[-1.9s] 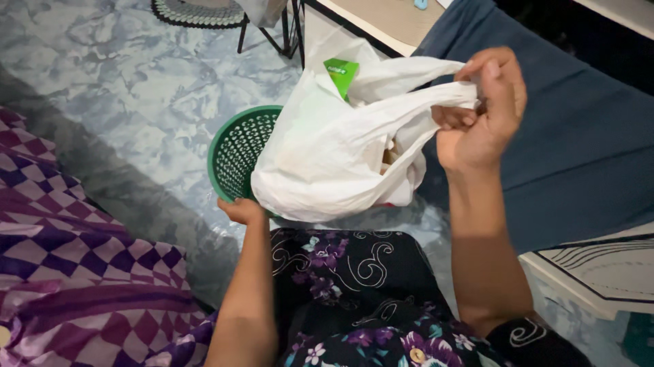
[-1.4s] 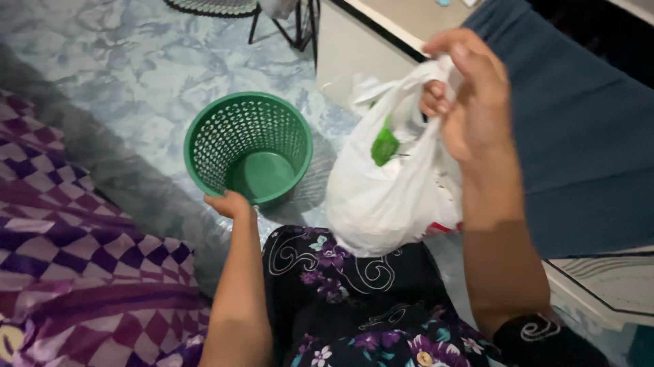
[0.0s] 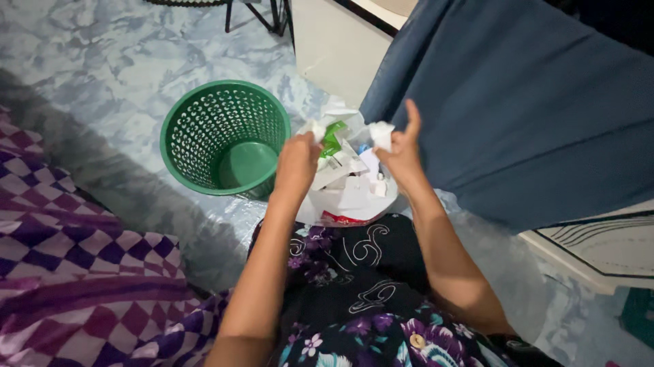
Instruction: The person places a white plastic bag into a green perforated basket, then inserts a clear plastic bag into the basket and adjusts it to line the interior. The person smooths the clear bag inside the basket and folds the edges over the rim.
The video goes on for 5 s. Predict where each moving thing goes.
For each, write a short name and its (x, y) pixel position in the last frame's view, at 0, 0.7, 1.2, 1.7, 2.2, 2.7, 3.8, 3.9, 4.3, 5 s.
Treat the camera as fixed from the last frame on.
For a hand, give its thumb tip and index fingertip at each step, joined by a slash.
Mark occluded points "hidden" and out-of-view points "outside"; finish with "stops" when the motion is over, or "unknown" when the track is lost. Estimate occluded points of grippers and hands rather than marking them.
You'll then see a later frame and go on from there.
white plastic bag of trash: (347, 175) (347, 183) (340, 189) (347, 188) (357, 183) (354, 191) (347, 187) (348, 184) (344, 182) (331, 188)
left hand: (319, 146)/(314, 142) (332, 137)/(339, 135) (338, 148)/(341, 138) (368, 178)/(359, 154) (350, 165)/(347, 167) (340, 172)/(343, 173) (338, 184)/(334, 180) (339, 183)/(337, 184) (345, 193)/(344, 193) (330, 233)/(330, 231)
right hand: (374, 150)/(409, 106) (374, 146)/(379, 127) (361, 147)/(336, 153) (358, 154)/(356, 159) (363, 152)/(354, 152) (365, 189)/(343, 185) (357, 176)/(355, 170) (361, 163)/(361, 159) (368, 144)/(371, 142) (366, 129)/(370, 130)

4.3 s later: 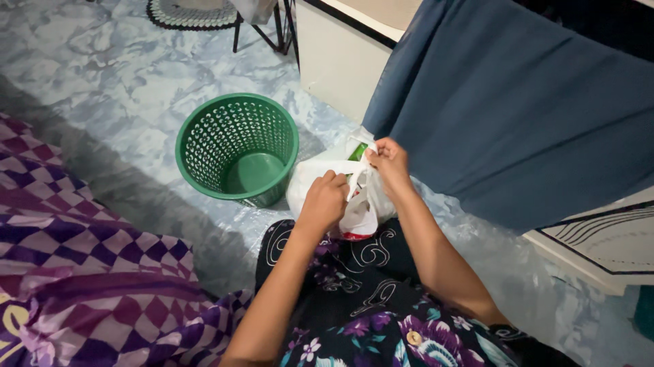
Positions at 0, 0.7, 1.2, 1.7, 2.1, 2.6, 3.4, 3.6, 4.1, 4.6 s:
white plastic bag of trash: (344, 188) (332, 193) (331, 196) (325, 195) (343, 192) (344, 189) (332, 189) stops
left hand: (345, 197)/(344, 197) (330, 235)/(330, 233) (339, 191)/(346, 193) (380, 197)/(367, 210) (366, 191)/(364, 204) (337, 154)/(343, 163) (313, 180)/(296, 151) (316, 183)/(305, 152) (317, 197)/(303, 175) (310, 190)/(292, 165)
right hand: (367, 150)/(370, 149) (365, 137)/(368, 137) (363, 123)/(363, 125) (367, 108)/(368, 116) (371, 100)/(374, 110) (357, 158)/(366, 154) (362, 172)/(369, 164) (329, 205)/(328, 193) (338, 235)/(337, 232) (357, 149)/(365, 142)

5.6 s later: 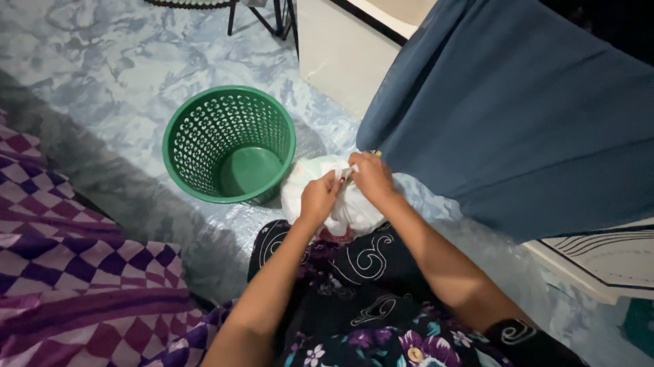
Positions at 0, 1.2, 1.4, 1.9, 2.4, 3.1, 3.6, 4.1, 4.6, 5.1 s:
white plastic bag of trash: (339, 198) (351, 201) (333, 191) (329, 188) (329, 180) (322, 194) (325, 190) (346, 202) (335, 205) (333, 194)
left hand: (342, 179)/(337, 183) (357, 149)/(352, 159) (350, 166)/(348, 166) (344, 177)/(334, 148) (319, 174)/(330, 175) (316, 182)/(323, 198) (319, 219)/(328, 215) (302, 160)/(315, 184) (359, 184)/(360, 195) (332, 150)/(325, 142)
right hand: (355, 171)/(353, 165) (370, 155)/(370, 151) (353, 172)/(363, 148) (344, 179)/(346, 160) (340, 164)/(343, 166) (344, 159)/(344, 162) (339, 178)/(341, 189) (371, 143)/(369, 161) (381, 140)/(375, 152) (348, 166)/(344, 156)

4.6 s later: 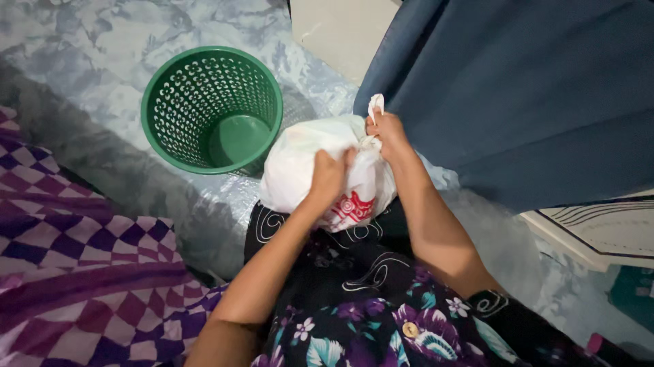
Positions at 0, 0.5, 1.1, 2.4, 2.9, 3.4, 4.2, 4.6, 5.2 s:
white plastic bag of trash: (329, 173) (327, 163) (325, 161) (323, 154) (323, 148) (328, 150) (326, 133) (334, 144) (327, 140)
left hand: (352, 149)/(353, 161) (325, 117)/(317, 109) (318, 140)/(312, 116) (332, 154)/(330, 149) (332, 151)/(334, 151) (332, 156)/(337, 147) (313, 160)/(313, 150) (323, 183)/(324, 175) (329, 140)/(326, 123)
right hand: (376, 106)/(369, 119) (341, 133)/(337, 123) (341, 137)/(330, 129) (333, 138)/(330, 133) (341, 142)/(346, 141) (342, 158)/(340, 150) (346, 131)/(342, 130) (326, 175)/(324, 178) (342, 144)/(334, 139)

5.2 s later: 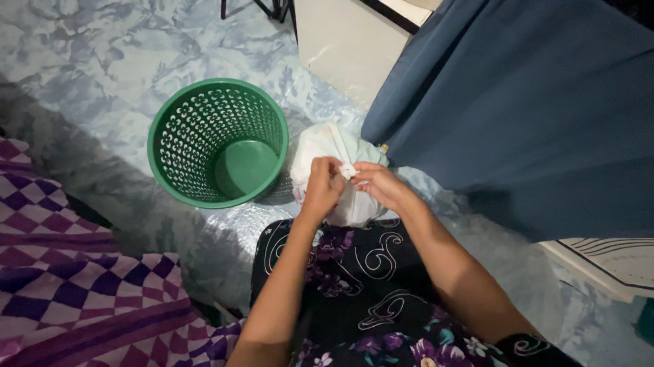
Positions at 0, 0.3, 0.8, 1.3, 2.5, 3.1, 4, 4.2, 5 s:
white plastic bag of trash: (339, 173) (338, 173) (337, 170) (336, 169) (452, 179) (482, 211) (445, 226) (453, 230) (487, 246)
clear plastic bag: (501, 271) (501, 271) (501, 271) (501, 271) (501, 271) (519, 304) (571, 231) (537, 203) (294, 195)
left hand: (342, 176)/(338, 159) (338, 180)/(330, 173) (325, 176)/(322, 174) (350, 173)/(353, 162) (481, 170)/(475, 158) (510, 218)/(514, 203) (476, 192)/(480, 183) (437, 171)/(436, 149) (267, 188)/(259, 183)
right hand: (354, 176)/(346, 170) (349, 180)/(342, 168) (355, 174)/(349, 173) (360, 167)/(355, 165) (465, 181)/(488, 150) (490, 246)/(511, 252) (500, 180)/(504, 170) (465, 149)/(468, 146) (288, 163)/(268, 155)

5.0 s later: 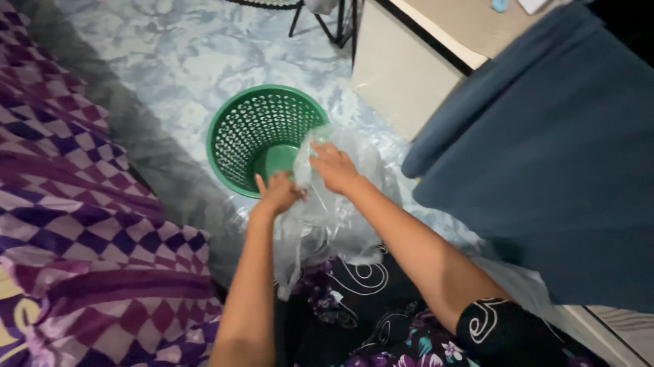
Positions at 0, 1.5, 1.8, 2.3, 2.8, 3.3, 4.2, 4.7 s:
green perforated basket: (268, 141) (354, 192) stops
clear plastic bag: (332, 204) (347, 175) (344, 186) (349, 174) (347, 186) (351, 208) (359, 188) (371, 194)
left hand: (306, 193)/(299, 187) (300, 130)/(315, 123) (385, 213)/(360, 142) (267, 159)/(268, 127) (258, 163)/(222, 130) (369, 166)/(374, 136) (242, 108)/(257, 93) (354, 247)/(328, 154)
right hand: (331, 173)/(313, 162) (341, 178)/(358, 129) (373, 152)/(376, 120) (428, 132)/(428, 135) (447, 137)/(435, 130) (409, 121)/(402, 125) (363, 200)/(361, 172) (353, 138)/(361, 94)

